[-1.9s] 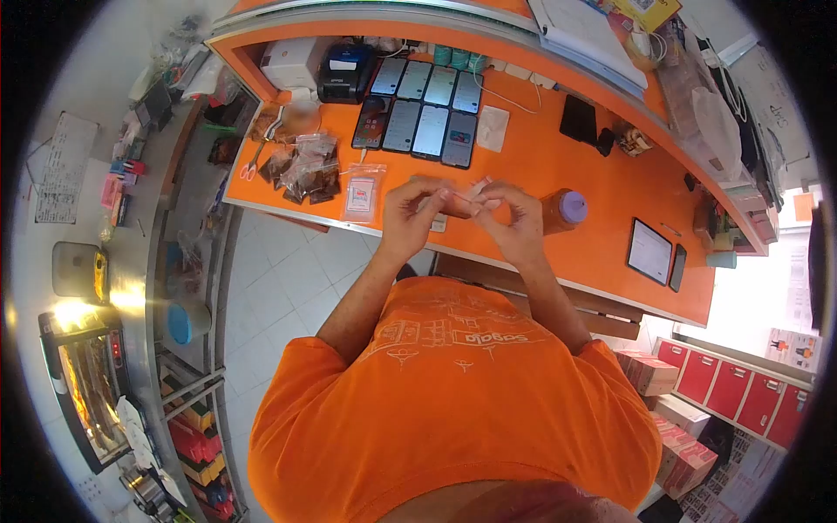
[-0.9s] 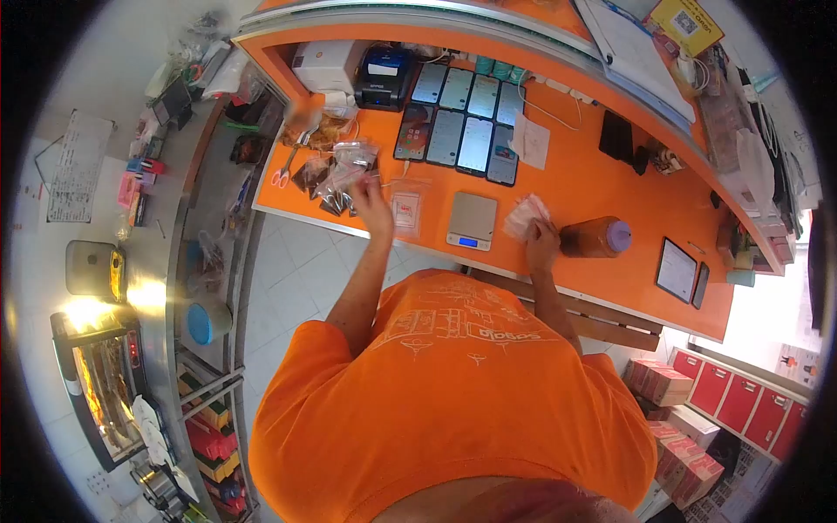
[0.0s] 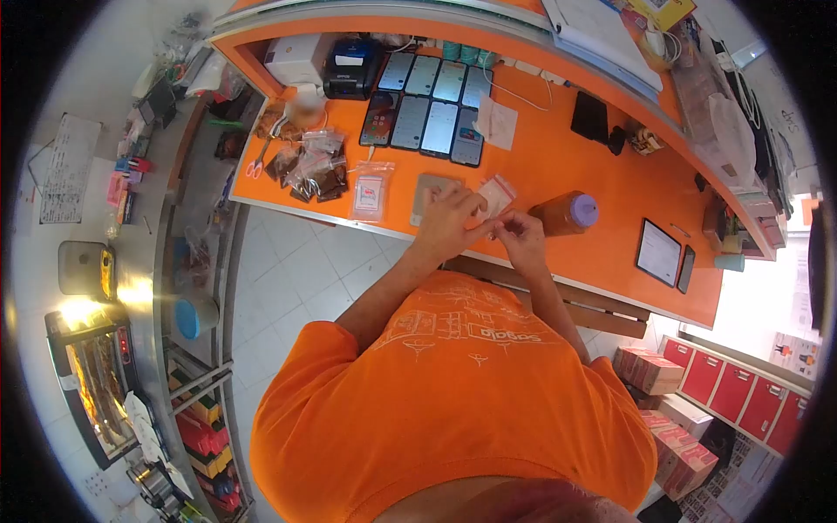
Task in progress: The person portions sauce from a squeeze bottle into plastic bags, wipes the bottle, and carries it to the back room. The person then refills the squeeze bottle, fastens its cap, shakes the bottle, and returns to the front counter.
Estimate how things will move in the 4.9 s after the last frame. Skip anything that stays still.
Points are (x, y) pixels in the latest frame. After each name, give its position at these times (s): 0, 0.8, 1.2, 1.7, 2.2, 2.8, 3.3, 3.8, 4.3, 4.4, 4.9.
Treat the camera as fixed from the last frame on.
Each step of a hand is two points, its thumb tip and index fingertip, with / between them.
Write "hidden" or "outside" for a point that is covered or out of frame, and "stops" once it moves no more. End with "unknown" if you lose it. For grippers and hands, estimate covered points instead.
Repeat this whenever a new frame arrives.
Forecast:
small clear zip bag: (489, 224) (523, 225) (497, 225) (480, 226) (494, 247) (492, 245) (468, 222) (432, 203) (482, 217) (477, 213) (414, 207)
translucent sauce squeeze bottle: (562, 214) (562, 214) (562, 214) (551, 203) (570, 264) (572, 260) (531, 243) (564, 222) stops
purple nozzle cap: (585, 209) (585, 209) (585, 209) (562, 175) (524, 255) (521, 255) (511, 231) (587, 219) stops
left hand: (491, 210)/(480, 205) (517, 229)/(516, 215) (508, 239)/(507, 212) (496, 242)/(483, 205) (498, 263)/(502, 233) (499, 262)/(504, 230) (482, 236)/(476, 210) (441, 207)/(430, 187) (476, 205)/(476, 201) (470, 202)/(472, 200) (407, 188)/(415, 188)
right hand: (492, 224)/(491, 225) (535, 231)/(540, 234) (567, 230)/(577, 225) (540, 199)/(572, 168) (556, 287)/(528, 244) (551, 284)/(522, 242) (525, 266)/(518, 214) (561, 226)/(605, 208) (498, 215)/(500, 209) (495, 217)/(496, 213) (447, 213)/(451, 207)

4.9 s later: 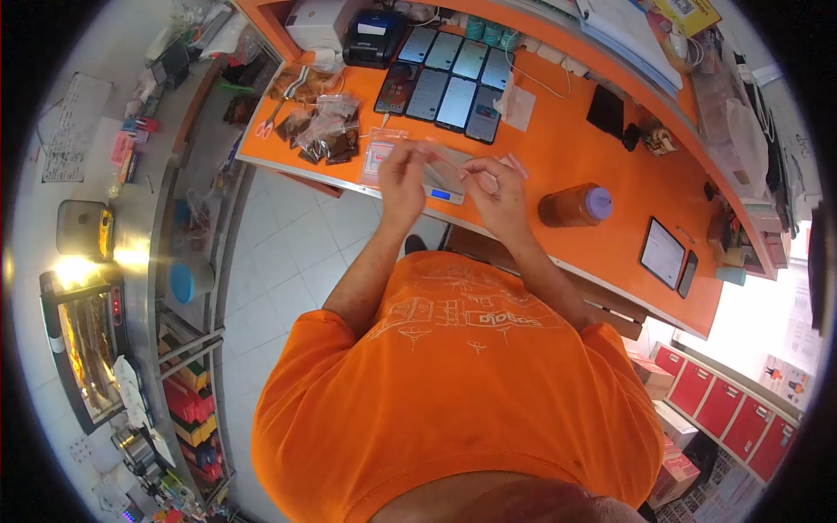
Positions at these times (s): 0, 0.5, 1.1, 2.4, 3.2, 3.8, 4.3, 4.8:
small clear zip bag: (429, 167) (339, 125) hidden hidden hidden hidden hidden hidden
small clear zip bag: hidden (501, 184) (489, 186) (519, 190) (499, 194) (508, 217) (505, 215) (485, 196)
translucent sauce squeeze bottle: (572, 207) (572, 207) (572, 207) (572, 207) (573, 193) (588, 241) (592, 235) (552, 221)
purple nozzle cap: (598, 203) (598, 203) (598, 203) (598, 203) (594, 180) (541, 229) (540, 225) (531, 208)
left hand: (424, 146)/(432, 148) (355, 136)/(346, 130) (485, 179)/(486, 174) (525, 194)/(527, 183) (514, 208)/(516, 179) (518, 235)/(526, 208) (517, 232)/(527, 206) (502, 209)/(501, 187)
right hand: (462, 175)/(466, 170) (503, 192)/(504, 185) (498, 192)/(496, 188) (541, 206)/(547, 206) (559, 192)/(603, 180) (572, 265)/(543, 215) (572, 258)/(540, 211) (557, 247)/(540, 192)

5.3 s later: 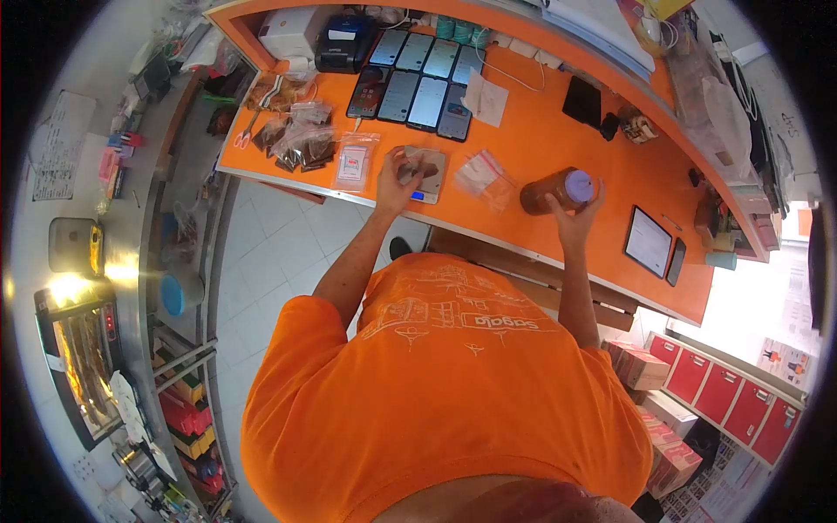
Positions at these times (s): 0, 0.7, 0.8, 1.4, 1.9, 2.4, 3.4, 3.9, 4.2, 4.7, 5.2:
small clear zip bag: (416, 167) (450, 174) (439, 185) (303, 144) (323, 154) (323, 154) hidden hidden hidden hidden hidden
translucent sauce squeeze bottle: (555, 192) (555, 192) (555, 192) (555, 192) (555, 192) (555, 192) (554, 192) (552, 201) (554, 206) stops
purple nozzle cap: (579, 186) (580, 186) (580, 186) (580, 186) (580, 186) (580, 186) (582, 186) (579, 196) (582, 204) (577, 203) (569, 204)
large labelled sauce pouch: (277, 92) (277, 92) (277, 92) (277, 92) (273, 92) (264, 92) (622, 223) (581, 226) stops
left hand: (420, 170)/(409, 156) (431, 164)/(434, 160) (420, 174)/(426, 172) (291, 134)/(301, 134) (267, 90)/(273, 99) (256, 95)/(256, 93) (559, 222)/(552, 163) (565, 223)/(563, 182) (572, 224)/(564, 188) (563, 223)/(560, 192) (565, 225)/(544, 191)
right hand: (552, 194)/(594, 177) (459, 177)/(460, 165) (444, 177)/(446, 168) (411, 168)/(414, 167) (487, 195)/(490, 195) (469, 207)/(473, 204) (619, 234)/(626, 222) (594, 235)/(597, 231) (596, 209)/(612, 191) (564, 203)/(569, 193) (595, 150)/(593, 134)

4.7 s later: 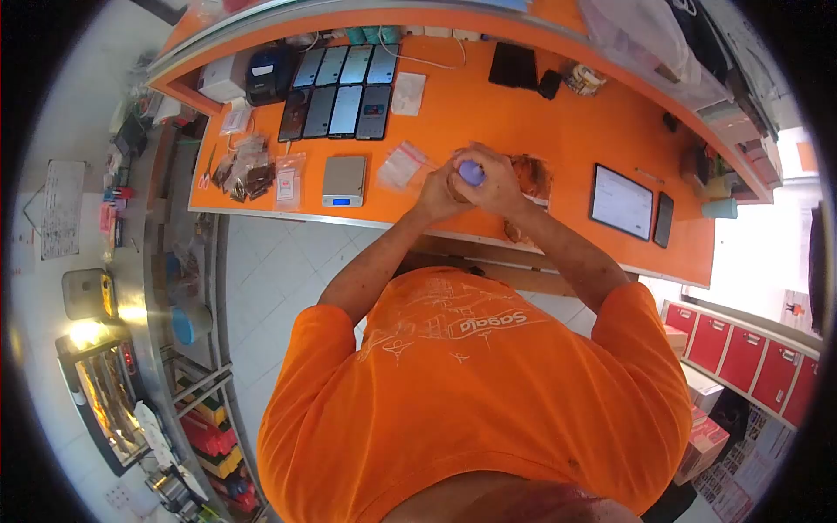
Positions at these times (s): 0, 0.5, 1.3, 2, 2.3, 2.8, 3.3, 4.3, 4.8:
purple nozzle cap: (471, 173) (472, 175) (463, 180) (467, 168) (472, 171) (473, 158) hidden hidden (458, 155)
white paper tissue: (408, 93) (408, 93) (477, 164) (475, 170) (476, 170) (470, 155) (464, 154) (447, 152) (471, 135)
left hand: (480, 198)/(470, 165) (481, 200)/(448, 168) (468, 206)/(436, 168) (482, 193)/(454, 162) (464, 193)/(466, 157) (482, 182)/(461, 144) (469, 194)/(467, 150) (439, 180)/(432, 115) (449, 148)/(463, 132)
right hand: (458, 177)/(460, 164) (483, 109)/(486, 92) (462, 165)/(459, 148) (447, 164)/(451, 151) (451, 169)/(446, 160) (454, 147)/(453, 138) (448, 162)/(461, 138) (465, 212)/(438, 117) (446, 208)/(470, 105)

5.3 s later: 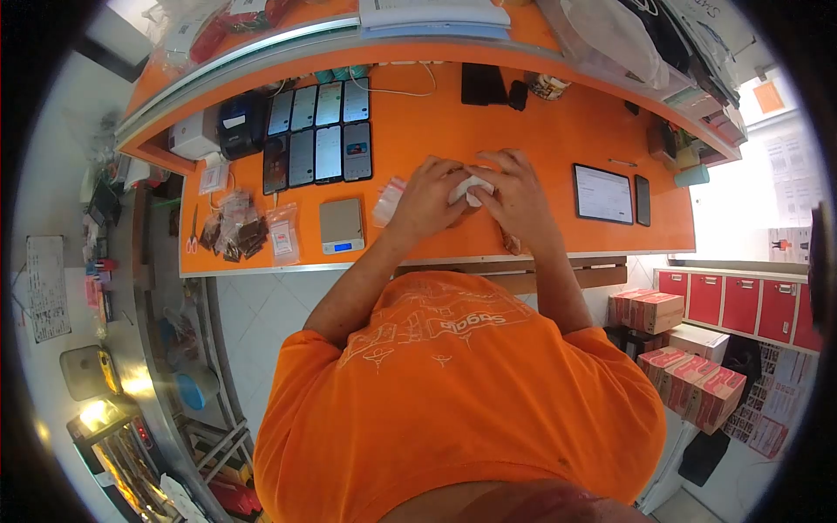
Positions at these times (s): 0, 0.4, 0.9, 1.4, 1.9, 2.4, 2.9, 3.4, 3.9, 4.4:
purple nozzle cap: (466, 194) (463, 195) (465, 126) (443, 161) stops
large labelled sauce pouch: (511, 233) (511, 233) (511, 233) (511, 233) (511, 233) (532, 208) (537, 231) (509, 207) (532, 230) (481, 241)
white paper tissue: (471, 190) (459, 191) (476, 117) (447, 152) stops
left hand: (467, 200)/(470, 175) (472, 224)/(452, 178) (455, 228)/(432, 183) (411, 270)/(389, 252) (462, 269)/(456, 256) (523, 219)/(522, 217) (497, 225)/(494, 210) (440, 202)/(458, 189) (465, 218)/(496, 205) (501, 231)/(505, 207)
right hand: (479, 191)/(471, 168) (477, 188)/(469, 178) (477, 125)/(476, 115) (448, 152)/(448, 157) (544, 196)/(554, 199) (541, 203)/(544, 203) (562, 239)/(555, 212) (571, 224)/(563, 209) (602, 238)/(602, 235) (492, 340)/(483, 293)

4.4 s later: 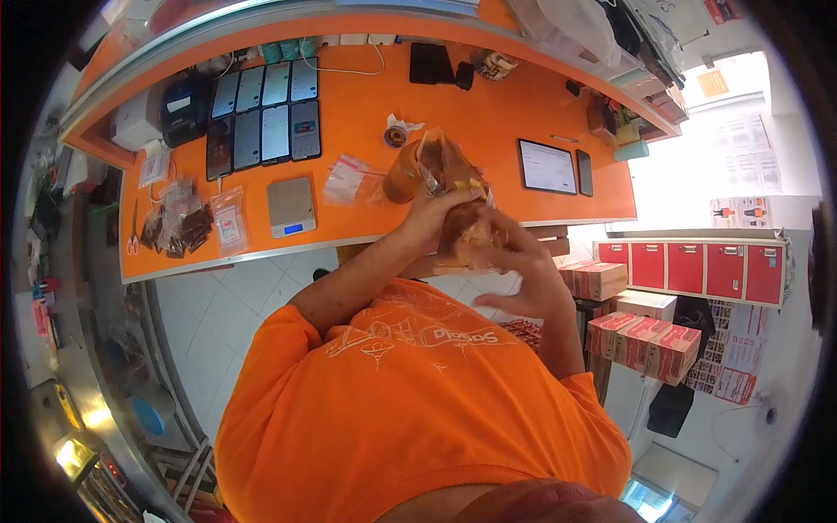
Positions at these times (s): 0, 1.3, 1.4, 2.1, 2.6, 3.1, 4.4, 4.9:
translucent sauce squeeze bottle: (405, 175) (405, 175) (405, 175) (405, 175) (405, 175) (405, 175) (420, 173) (433, 171)
large labelled sauce pouch: (458, 196) (476, 176) (473, 174) (463, 161) (451, 154) (461, 156) (441, 156) (448, 154)
left hand: (473, 188)/(473, 168) (475, 168)/(485, 171) (475, 161)/(489, 166) (468, 151)/(484, 159) (442, 140)/(478, 159) (440, 140)/(480, 148) (415, 194)/(384, 153) (423, 202)/(409, 159)
right hand: (478, 294)/(470, 243) (481, 206)/(496, 179) (479, 203)/(498, 177) (478, 178)/(475, 156) (475, 156)/(472, 148) (473, 160)/(472, 143) (442, 170)/(437, 142) (463, 155)/(462, 152)

